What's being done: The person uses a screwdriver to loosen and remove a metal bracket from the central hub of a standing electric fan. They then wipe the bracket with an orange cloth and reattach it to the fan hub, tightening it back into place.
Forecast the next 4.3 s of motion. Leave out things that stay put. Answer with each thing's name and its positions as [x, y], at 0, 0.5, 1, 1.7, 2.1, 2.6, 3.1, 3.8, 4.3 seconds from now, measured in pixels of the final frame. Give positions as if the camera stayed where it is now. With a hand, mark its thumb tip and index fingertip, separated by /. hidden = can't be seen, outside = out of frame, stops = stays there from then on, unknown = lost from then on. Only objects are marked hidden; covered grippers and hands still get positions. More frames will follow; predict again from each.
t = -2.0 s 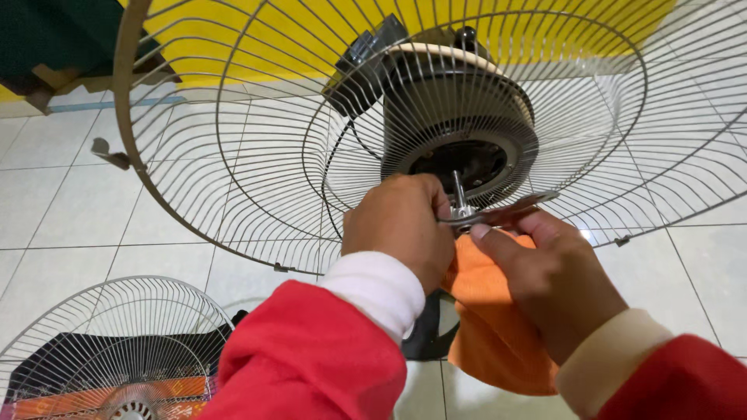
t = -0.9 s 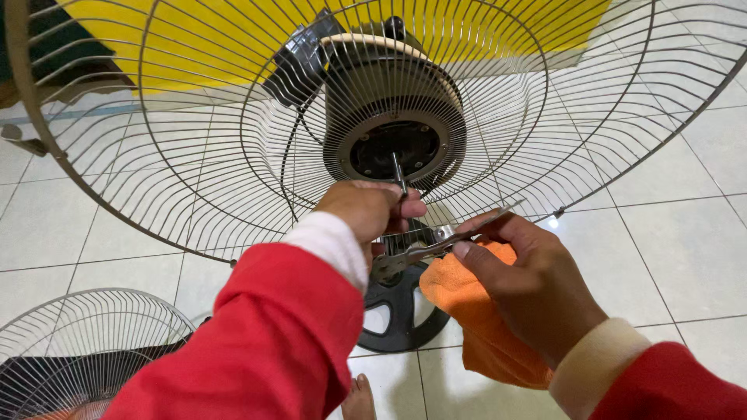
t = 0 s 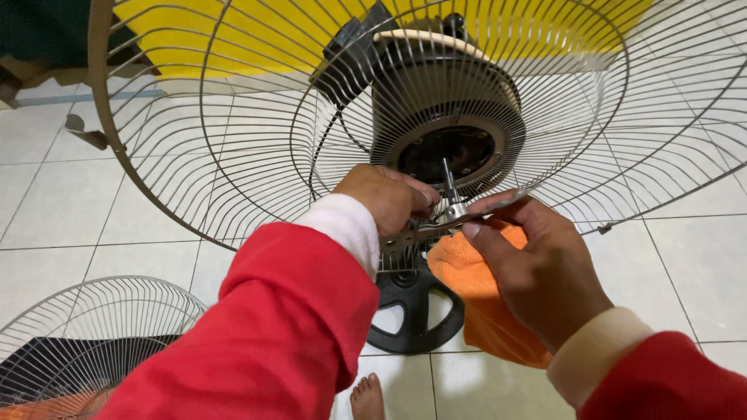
metal fan blade bracket: [455, 222] [459, 221] [465, 221] [463, 214] [459, 223] [484, 219] [478, 213] [480, 214] [482, 202]
orange cloth: [483, 294] [483, 300] [490, 302] [483, 294] [468, 292] [490, 297] [476, 302] [475, 296] [497, 290]
black standing fan with wire guard: [444, 123] [444, 123] [444, 123] [446, 117] [446, 120] [438, 115] [431, 115] [432, 117] [418, 112]
left hand: [426, 202]/[437, 200] [447, 198]/[448, 201] [459, 198]/[452, 202] [460, 173]/[428, 179] [459, 182]/[436, 188] [458, 175]/[471, 195] [456, 182]/[478, 192] [427, 188]/[432, 216] [454, 188]/[452, 204]
right hand: [471, 232]/[469, 224] [477, 232]/[477, 221] [484, 229]/[479, 218] [475, 220]/[478, 215] [468, 233]/[477, 221] [498, 225]/[494, 216] [494, 213]/[491, 206] [492, 210]/[484, 212] [494, 212]/[495, 210]

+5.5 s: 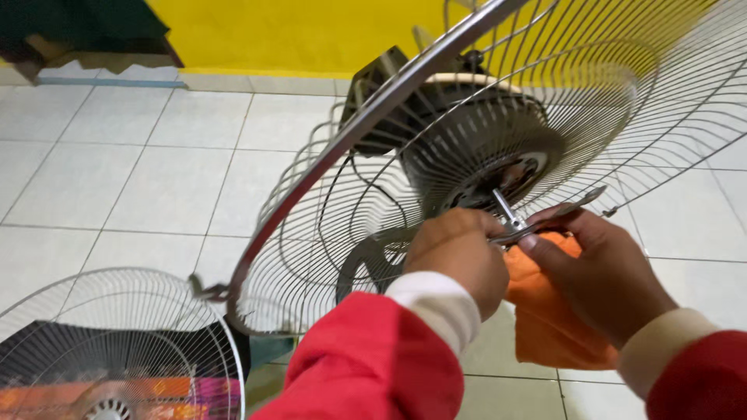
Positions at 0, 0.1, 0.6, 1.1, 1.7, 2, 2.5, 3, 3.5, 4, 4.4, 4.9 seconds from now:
metal fan blade bracket: [519, 232] [518, 231] [517, 226] [508, 219] [508, 229] [506, 227] [502, 224] [488, 212] [470, 225] [479, 231] [498, 220] [494, 221]
orange cloth: [549, 306] [548, 303] [539, 302] [539, 296] [559, 302] [564, 293] [551, 306] [529, 276] [551, 265] [555, 252] [529, 300] [531, 296]
black standing fan with wire guard: [479, 152] [478, 147] [476, 145] [477, 148] [476, 148] [474, 144] [495, 143] [497, 147] stops
left hand: [488, 246]/[501, 236] [488, 245]/[503, 236] [489, 246]/[502, 233] [477, 243]/[489, 206] [475, 243]/[481, 211] [470, 241]/[475, 208] [488, 185]/[463, 225] [472, 204]/[430, 203] [437, 214]/[438, 213] [450, 203]/[456, 212] [481, 226]/[468, 216] [478, 241]/[476, 231]
right hand: [527, 241]/[529, 240] [525, 239]/[528, 235] [521, 234]/[525, 232] [525, 230]/[518, 223] [527, 230]/[523, 208] [525, 231]/[504, 193] [517, 231]/[497, 220] [502, 242]/[504, 211] [530, 252]/[534, 208] [526, 245]/[532, 210] [505, 231]/[500, 221] [509, 231]/[492, 229]

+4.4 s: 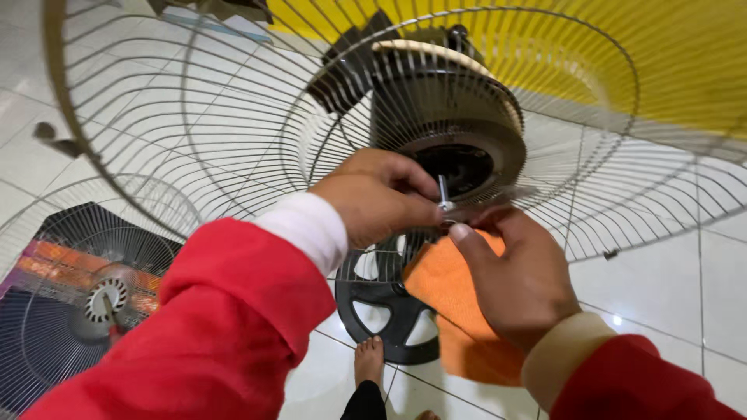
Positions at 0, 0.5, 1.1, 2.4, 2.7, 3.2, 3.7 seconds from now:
left hand: [433, 215]/[429, 204] [423, 228]/[428, 219] [431, 209]/[435, 202] [431, 222]/[436, 200] [429, 217]/[439, 198] [431, 223]/[440, 206] [428, 221]/[428, 213]
right hand: [459, 228]/[465, 220] [467, 231]/[456, 227] [459, 230]/[440, 241] [453, 225]/[443, 235] [456, 224]/[450, 235] [451, 228]/[446, 236] [445, 227]/[444, 230]

